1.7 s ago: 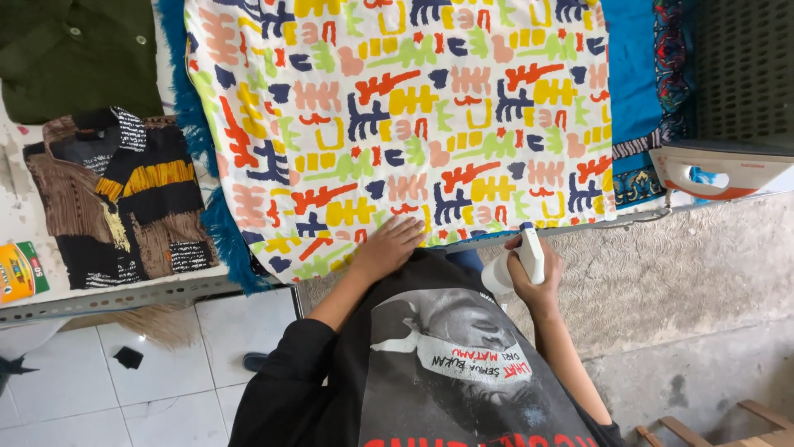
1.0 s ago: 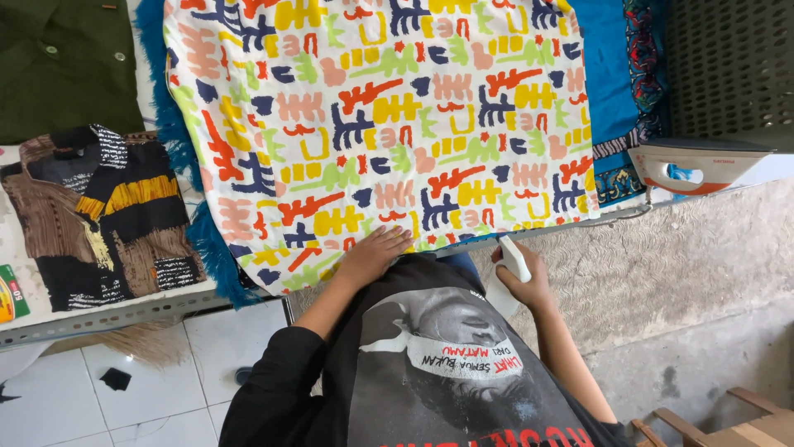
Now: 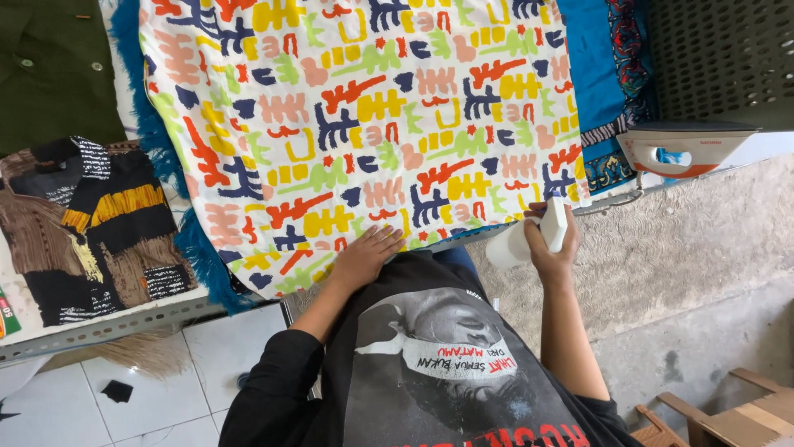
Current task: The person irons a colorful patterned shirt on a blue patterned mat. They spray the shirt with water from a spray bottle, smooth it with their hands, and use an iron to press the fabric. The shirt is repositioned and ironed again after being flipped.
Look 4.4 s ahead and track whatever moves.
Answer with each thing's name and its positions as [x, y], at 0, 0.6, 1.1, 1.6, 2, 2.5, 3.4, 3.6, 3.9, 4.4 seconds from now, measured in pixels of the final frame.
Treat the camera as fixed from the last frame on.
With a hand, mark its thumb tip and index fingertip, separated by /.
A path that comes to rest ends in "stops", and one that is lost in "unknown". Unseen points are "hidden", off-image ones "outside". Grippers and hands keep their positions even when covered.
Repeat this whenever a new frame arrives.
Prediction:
white spray bottle: [524, 238] [478, 263] [438, 265] [486, 267] [577, 276] [581, 237] [633, 50] [640, 52] stops
left hand: [387, 256]/[407, 242] [386, 255]/[401, 238] [381, 266]/[397, 246] [373, 273]/[382, 249] [369, 274]/[370, 246] [370, 260]/[369, 246] [459, 247]/[462, 223] [456, 249]/[462, 224] [451, 248]/[454, 223] [449, 239]/[451, 235]
right hand: [532, 223]/[536, 212] [468, 257]/[467, 249] [424, 264]/[423, 255] [471, 263]/[473, 254] [577, 256]/[581, 251] [568, 228]/[566, 223] [640, 30]/[685, 14] [632, 48]/[708, 28] [589, 208]/[592, 203] [660, 160]/[672, 153]

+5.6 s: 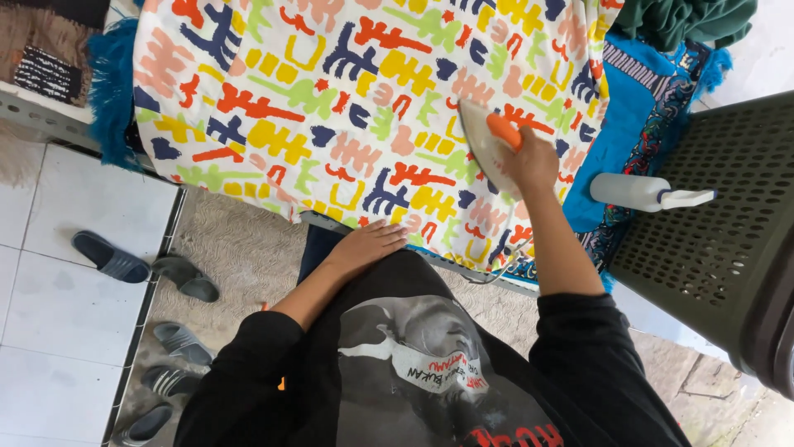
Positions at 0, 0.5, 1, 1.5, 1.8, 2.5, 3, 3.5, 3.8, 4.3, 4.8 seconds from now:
white and orange iron: [493, 144] [504, 125] [452, 230] [503, 84] [446, 148] [427, 99] [394, 140] [390, 107] [395, 62] [355, 84] [326, 97]
left hand: [387, 248]/[407, 241] [393, 245]/[410, 240] [401, 252]/[403, 244] [397, 247]/[399, 250] [389, 247]/[391, 247] [342, 178]/[326, 140] [306, 157]/[300, 119] [299, 157]/[283, 115] [294, 154]/[280, 111] [249, 133]/[240, 95] [248, 136]/[233, 95]
right hand: [501, 151]/[515, 139] [504, 132]/[519, 112] [463, 245]/[473, 237] [501, 84]/[515, 77] [453, 161]/[459, 138] [432, 103]/[446, 92] [400, 148]/[407, 127] [390, 116]/[401, 98] [379, 59]/[395, 46] [361, 84]/[367, 74] [332, 101]/[335, 81]

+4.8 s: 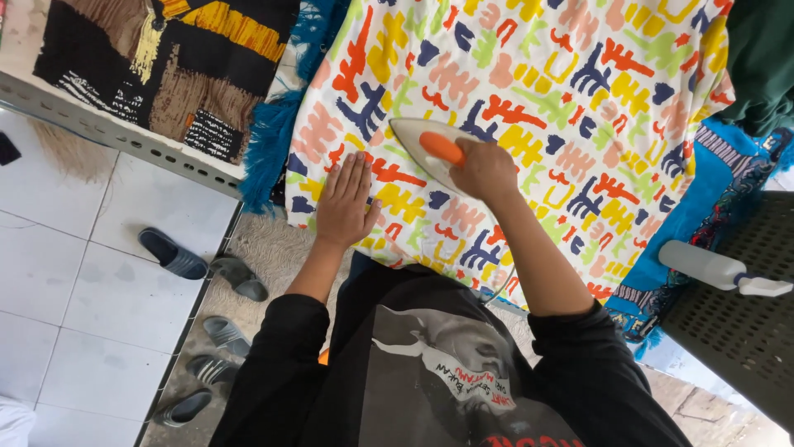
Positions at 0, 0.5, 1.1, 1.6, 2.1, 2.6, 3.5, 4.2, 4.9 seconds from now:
white and orange iron: [434, 153] [442, 136] [459, 254] [391, 191] [511, 272] [512, 279] [595, 327] [572, 247] [602, 246]
left hand: [380, 199]/[373, 163] [361, 197]/[357, 162] [348, 199]/[340, 163] [341, 198]/[334, 161] [346, 194]/[335, 157] [347, 195]/[334, 157] [356, 196]/[333, 156] [476, 245]/[476, 208] [487, 215]/[486, 183]
right hand: [456, 171]/[457, 149] [457, 153]/[461, 131] [478, 272]/[476, 255] [410, 213]/[408, 197] [522, 290]/[526, 273] [519, 299]/[523, 281] [604, 327]/[605, 335] [568, 262]/[580, 258] [607, 257]/[619, 254]

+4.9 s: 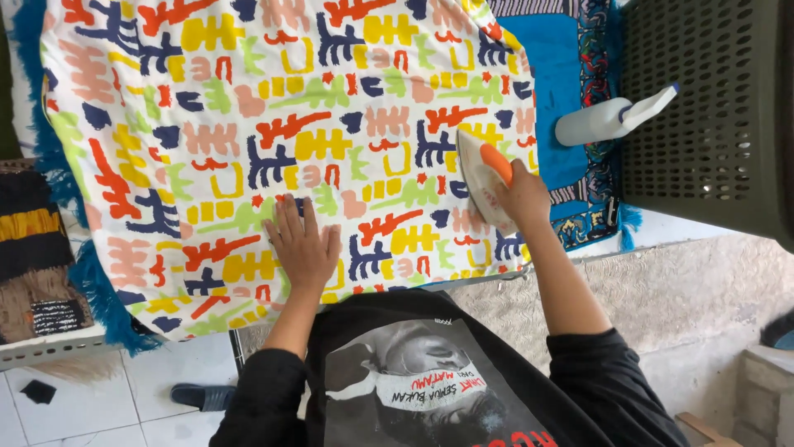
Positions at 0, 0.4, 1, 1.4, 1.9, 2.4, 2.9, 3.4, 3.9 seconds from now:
white and orange iron: [489, 178] [502, 139] [511, 123] [416, 247] [542, 228] [503, 159] [444, 197] [286, 245] [173, 178]
left hand: [334, 230]/[308, 204] [326, 222]/[301, 194] [329, 223]/[301, 194] [362, 262]/[345, 228] [364, 271]/[344, 235] [333, 233]/[317, 202] [329, 237]/[306, 207] [218, 288]/[176, 272] [195, 303]/[168, 278]
right hand: [498, 185]/[510, 174] [498, 137]/[511, 131] [507, 121]/[519, 120] [430, 270]/[438, 261] [540, 239]/[552, 227] [510, 163]/[521, 149] [457, 209]/[454, 188] [310, 253]/[295, 235] [188, 186]/[177, 163]

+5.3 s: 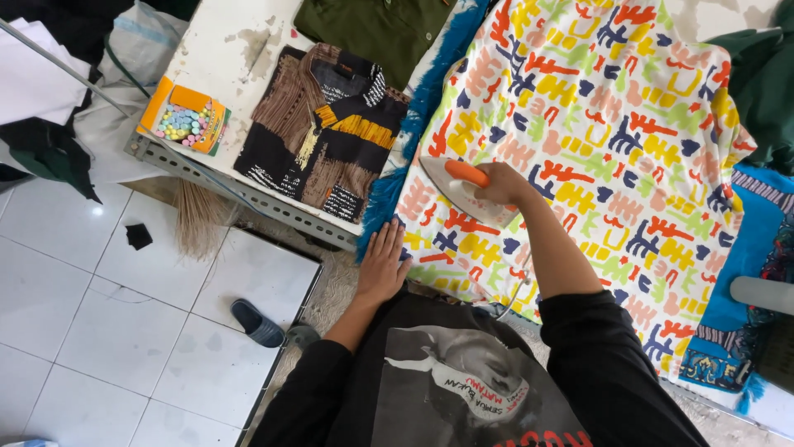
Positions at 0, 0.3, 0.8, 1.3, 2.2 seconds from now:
white and orange iron: [465, 187] [454, 223] [447, 246] [450, 224] [505, 160]
right hand: [474, 196]/[469, 176] [472, 237]/[464, 216] [466, 262]/[461, 247] [467, 235]/[464, 219] [512, 172]/[517, 156]

